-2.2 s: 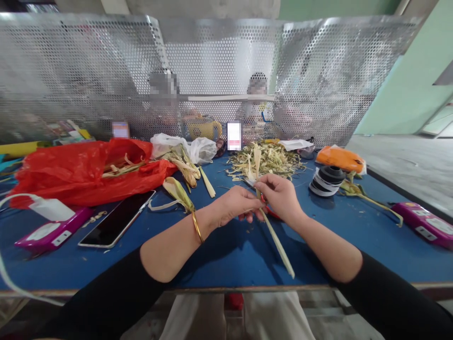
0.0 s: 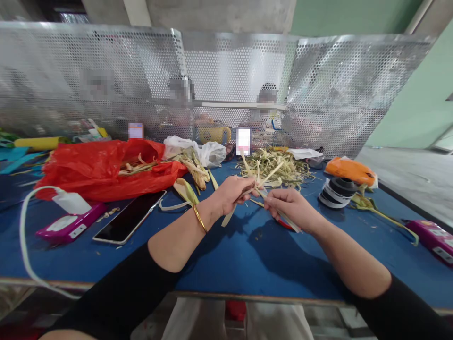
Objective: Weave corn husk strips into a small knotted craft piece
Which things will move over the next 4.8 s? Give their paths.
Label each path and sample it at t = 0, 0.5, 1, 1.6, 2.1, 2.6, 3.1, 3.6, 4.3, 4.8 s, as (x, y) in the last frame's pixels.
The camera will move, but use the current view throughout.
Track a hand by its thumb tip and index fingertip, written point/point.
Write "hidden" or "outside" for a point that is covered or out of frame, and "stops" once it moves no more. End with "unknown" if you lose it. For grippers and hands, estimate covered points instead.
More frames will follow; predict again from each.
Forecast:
woven corn husk strip knot: (258, 188) (267, 200) (272, 202) (257, 192) (249, 186) (265, 191) (266, 191) (256, 189) (273, 197) (271, 195)
left hand: (261, 181)/(259, 192) (272, 203)/(265, 212) (274, 210)/(266, 222) (261, 186)/(262, 195) (251, 178)/(258, 182) (269, 186)/(271, 196) (269, 197)/(273, 197) (261, 186)/(257, 187) (282, 208)/(279, 205) (280, 204)/(276, 196)
right hand: (262, 199)/(267, 210) (265, 190)/(273, 201) (268, 189)/(270, 192) (265, 211)/(265, 214) (256, 210)/(249, 207) (274, 185)/(275, 192) (270, 189)/(270, 195) (265, 198)/(256, 197) (275, 191)/(285, 203) (276, 190)/(282, 202)

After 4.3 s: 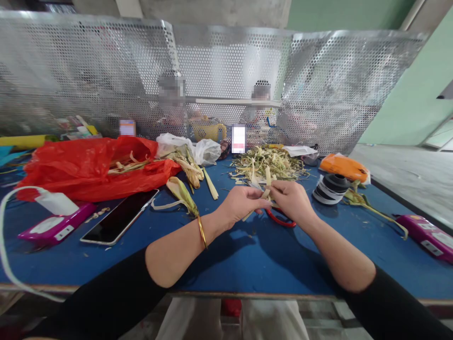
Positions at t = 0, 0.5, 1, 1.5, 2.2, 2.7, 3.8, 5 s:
woven corn husk strip knot: (266, 195) (265, 192) (255, 188) (253, 189) (257, 188) (259, 191) (259, 193) (272, 214)
left hand: (275, 205)/(272, 202) (274, 202)/(269, 193) (257, 187)/(255, 185) (254, 186)/(250, 187) (258, 187)/(254, 188) (259, 190)/(258, 191) (260, 199)/(264, 201) (281, 221)/(273, 227)
right hand: (269, 188)/(278, 200) (270, 188)/(275, 199) (265, 190)/(260, 186) (274, 188)/(262, 187) (269, 192)/(274, 205) (268, 193)/(273, 205) (263, 190)/(266, 193) (281, 169)/(284, 181)

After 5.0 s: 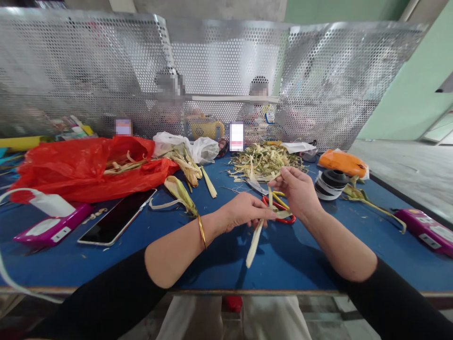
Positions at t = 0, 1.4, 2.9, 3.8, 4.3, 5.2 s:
woven corn husk strip knot: (270, 212) (253, 190) (248, 181) (248, 182) (259, 194) (263, 203)
left hand: (279, 218)/(272, 224) (260, 191)/(257, 198) (250, 180)/(251, 181) (253, 172)/(249, 186) (261, 196)/(261, 201) (268, 206)/(262, 218)
right hand: (279, 165)/(282, 177) (267, 178)/(267, 179) (252, 192)/(256, 185) (265, 177)/(257, 195) (265, 180)/(269, 187) (256, 187)/(264, 198)

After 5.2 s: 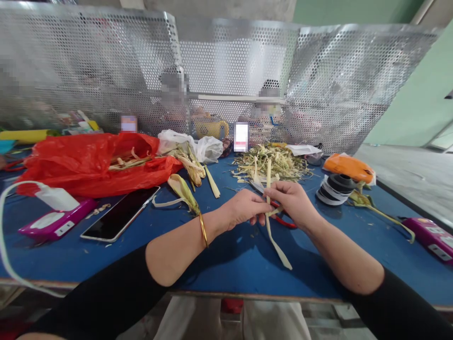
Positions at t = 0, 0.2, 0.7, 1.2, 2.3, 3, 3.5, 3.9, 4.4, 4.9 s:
woven corn husk strip knot: (268, 206) (267, 209) (255, 190) (255, 192) (254, 186) (264, 198) (262, 198) (269, 203) (256, 184) (261, 195)
left hand: (273, 209)/(266, 221) (273, 210)/(272, 221) (264, 190)/(261, 192) (264, 195)/(263, 195) (263, 185)/(255, 191) (269, 200)/(266, 208) (268, 208)/(259, 218) (275, 214)/(270, 222) (259, 182)/(262, 189) (265, 190)/(265, 204)
right hand: (261, 189)/(269, 200) (263, 185)/(267, 197) (255, 212)/(245, 206) (251, 215)/(252, 224) (256, 201)/(263, 216) (267, 181)/(270, 193) (261, 192)/(260, 192) (267, 187)/(271, 197) (263, 190)/(268, 199) (271, 182)/(269, 183)

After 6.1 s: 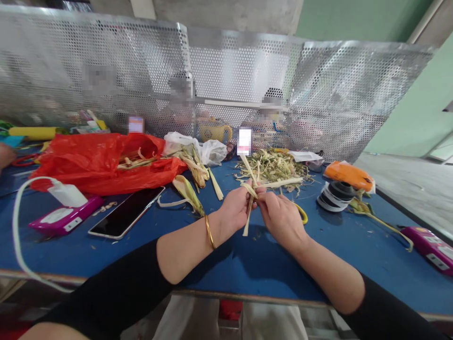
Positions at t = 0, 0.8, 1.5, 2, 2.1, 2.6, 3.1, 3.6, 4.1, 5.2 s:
woven corn husk strip knot: (253, 192) (256, 193) (261, 194) (263, 192) (261, 190) (259, 191) (267, 195) (264, 193) (262, 190) (265, 197)
left hand: (255, 177)/(262, 187) (261, 185)/(268, 191) (263, 192)/(268, 196) (267, 196)/(267, 197) (265, 192)/(262, 195) (263, 192)/(261, 195) (271, 201)/(271, 207) (267, 199)/(263, 197) (265, 195)/(259, 195) (265, 203)/(267, 203)
right hand: (262, 200)/(259, 205) (250, 215)/(248, 216) (268, 191)/(271, 201) (266, 190)/(273, 198) (265, 192)/(272, 198) (264, 202)/(255, 204) (270, 192)/(274, 202) (267, 193)/(275, 204) (283, 187)/(272, 184) (266, 198)/(273, 204)

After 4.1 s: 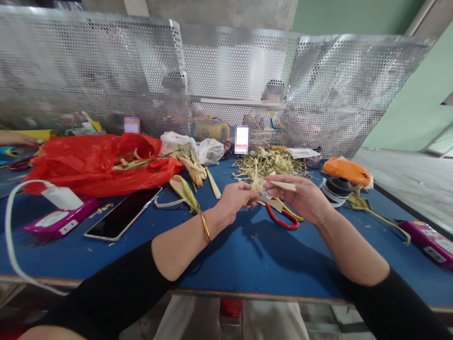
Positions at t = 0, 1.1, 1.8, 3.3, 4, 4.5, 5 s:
woven corn husk strip knot: (258, 188) (262, 195) (270, 211) (258, 195) (256, 189) stops
left hand: (262, 193)/(256, 193) (263, 200)/(264, 201) (272, 220)/(269, 221) (265, 197)/(261, 202) (269, 191)/(259, 195) (259, 189)/(258, 192) (261, 187)/(256, 191)
right hand: (279, 184)/(268, 181) (263, 195)/(270, 202) (271, 181)/(279, 193) (266, 192)/(262, 191) (258, 202)/(257, 209) (248, 219)/(247, 225) (261, 195)/(267, 208)

